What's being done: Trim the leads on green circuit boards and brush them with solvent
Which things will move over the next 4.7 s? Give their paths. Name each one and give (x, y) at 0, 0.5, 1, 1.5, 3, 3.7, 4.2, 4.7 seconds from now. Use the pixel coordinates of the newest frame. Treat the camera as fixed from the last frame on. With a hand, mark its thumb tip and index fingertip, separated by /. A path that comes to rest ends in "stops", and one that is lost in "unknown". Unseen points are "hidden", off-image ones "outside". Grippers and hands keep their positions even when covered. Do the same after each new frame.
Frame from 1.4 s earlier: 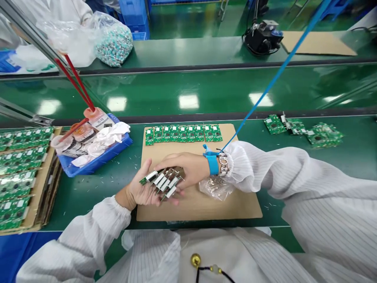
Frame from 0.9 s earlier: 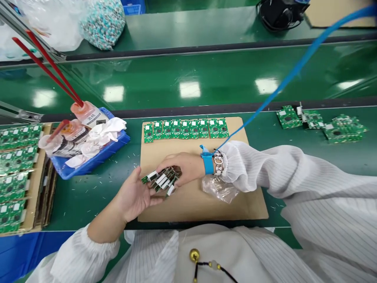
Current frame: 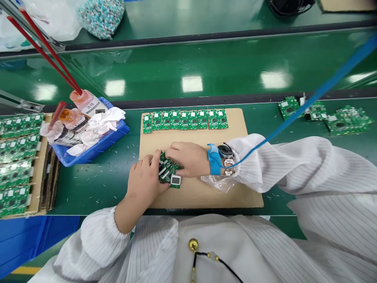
stack of green circuit boards: (168, 171) (169, 171) (169, 169) (170, 168) (167, 164) (184, 179) (213, 202) (214, 201)
black and orange cutting pliers: hidden hidden hidden hidden hidden (342, 168) (334, 174) (357, 180)
left hand: (164, 179)/(158, 151) (168, 181)/(163, 153) (167, 175)/(165, 149) (163, 171)/(162, 149) (164, 173)/(160, 148) unknown
right hand: (175, 171)/(166, 158) (184, 174)/(177, 172) (197, 175)/(194, 181) (191, 167)/(187, 169) (182, 168)/(172, 159) (325, 179)/(369, 169) (326, 176)/(353, 170) (360, 184)/(334, 187)

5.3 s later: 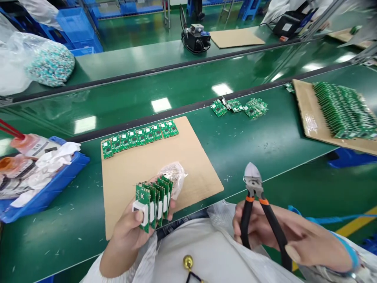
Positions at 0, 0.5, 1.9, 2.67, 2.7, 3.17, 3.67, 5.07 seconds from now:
stack of green circuit boards: (153, 204) (158, 205) (163, 211) (159, 209) (159, 211) (161, 208) (161, 205) (161, 212)
black and orange cutting pliers: (259, 208) (225, 224) (193, 199) (188, 205) (188, 205) (188, 206) (198, 194) (194, 197)
left hand: (143, 210)/(164, 182) (149, 215)/(166, 177) (168, 214)/(162, 188) (164, 212)/(156, 189) (164, 213)/(157, 190) (167, 212)/(170, 205) (164, 205)/(167, 189) (170, 229)/(162, 183)
right hand: (297, 253)/(241, 218) (259, 274)/(217, 216) (209, 202)/(199, 183) (198, 218)/(188, 194) (198, 220)/(188, 195) (200, 224)/(190, 202) (207, 216)/(198, 188) (217, 188)/(201, 176)

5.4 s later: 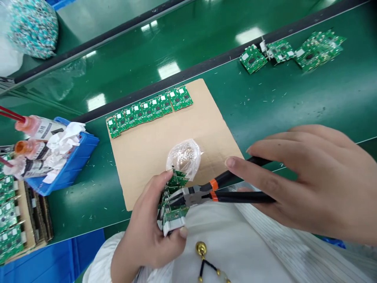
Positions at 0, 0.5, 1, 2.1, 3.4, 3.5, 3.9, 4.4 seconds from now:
stack of green circuit boards: (173, 203) (174, 203) (179, 205) (179, 203) (186, 203) (186, 205) (182, 206) (181, 211)
black and orange cutting pliers: (216, 191) (212, 188) (214, 186) (215, 182) (216, 189) (216, 191) (227, 184) (227, 190)
left hand: (185, 222)/(173, 170) (184, 224)/(173, 171) (186, 224)/(181, 172) (192, 222)/(177, 169) (194, 216)/(186, 175) (198, 212)/(191, 182) (192, 223)/(183, 178) (191, 230)/(181, 175)
right hand: (253, 174)/(224, 162) (252, 172)/(222, 161) (252, 165)/(222, 160) (245, 170)/(223, 157) (243, 190)/(223, 174) (243, 195)/(222, 176) (252, 186)/(233, 163) (260, 180)/(235, 166)

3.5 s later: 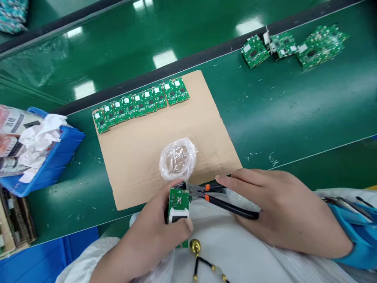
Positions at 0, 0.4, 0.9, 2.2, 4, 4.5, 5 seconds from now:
stack of green circuit boards: (178, 208) (174, 210) (173, 219) (167, 206) (168, 222) (168, 219) (170, 213)
black and orange cutting pliers: (210, 193) (221, 187) (221, 194) (202, 178) (209, 179) stops
left hand: (190, 217)/(185, 182) (184, 228)/(176, 180) (183, 236)/(174, 180) (178, 213)/(158, 168) (174, 240)/(144, 182) (176, 234)/(144, 180) (181, 227)/(159, 177)
right hand: (236, 198)/(216, 178) (246, 190)/(228, 166) (255, 184)/(231, 170) (220, 179)/(212, 162) (235, 175)/(220, 162) (230, 174)/(218, 161) (228, 181)/(218, 164)

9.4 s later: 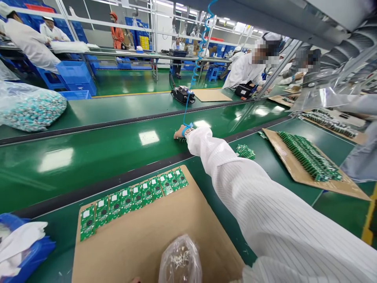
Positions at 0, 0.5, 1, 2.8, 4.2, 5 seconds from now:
bunch of green circuit boards with white displays: (180, 139) (199, 162) (201, 162) (208, 164) stops
right hand: (177, 134)/(180, 132) (192, 162)/(194, 147) (194, 178)/(194, 158) unknown

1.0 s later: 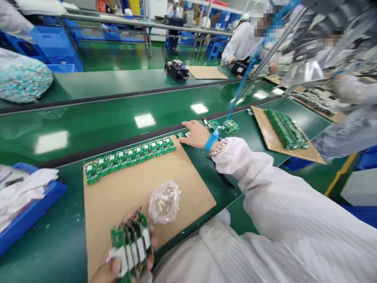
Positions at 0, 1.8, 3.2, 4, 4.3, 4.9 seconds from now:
stack of green circuit boards: hidden outside outside (112, 276) (110, 270) (107, 266)

